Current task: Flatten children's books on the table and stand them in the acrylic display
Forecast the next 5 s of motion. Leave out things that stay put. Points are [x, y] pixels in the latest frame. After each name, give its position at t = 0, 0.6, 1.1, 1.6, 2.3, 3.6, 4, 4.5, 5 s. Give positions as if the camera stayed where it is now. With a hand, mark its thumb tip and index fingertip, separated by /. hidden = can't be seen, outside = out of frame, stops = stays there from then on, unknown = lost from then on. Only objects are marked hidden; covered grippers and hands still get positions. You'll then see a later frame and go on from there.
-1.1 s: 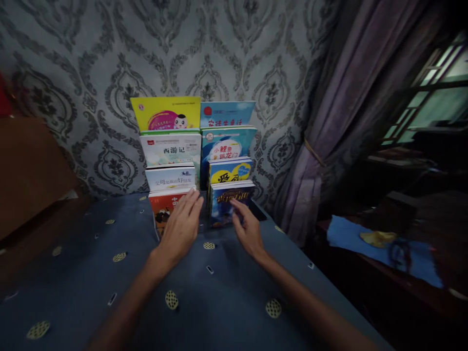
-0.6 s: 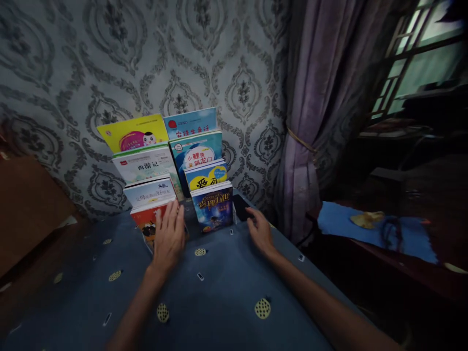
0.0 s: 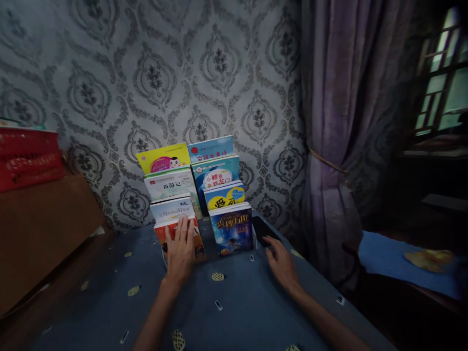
left hand: [188, 238]/[193, 220] [182, 240]/[192, 220] [173, 234]/[173, 217] [165, 235]/[154, 222] [170, 232]/[169, 219] [213, 230]/[215, 213] [199, 205]/[197, 190] [185, 205]/[184, 194] [186, 193]/[186, 182]
right hand: [267, 248]/[261, 238] [266, 248]/[260, 239] [263, 251]/[256, 248] [201, 257]/[186, 239] [192, 235]/[185, 216] [233, 227]/[224, 209] [232, 210]/[223, 195] [235, 219]/[226, 203] [245, 257]/[232, 242]

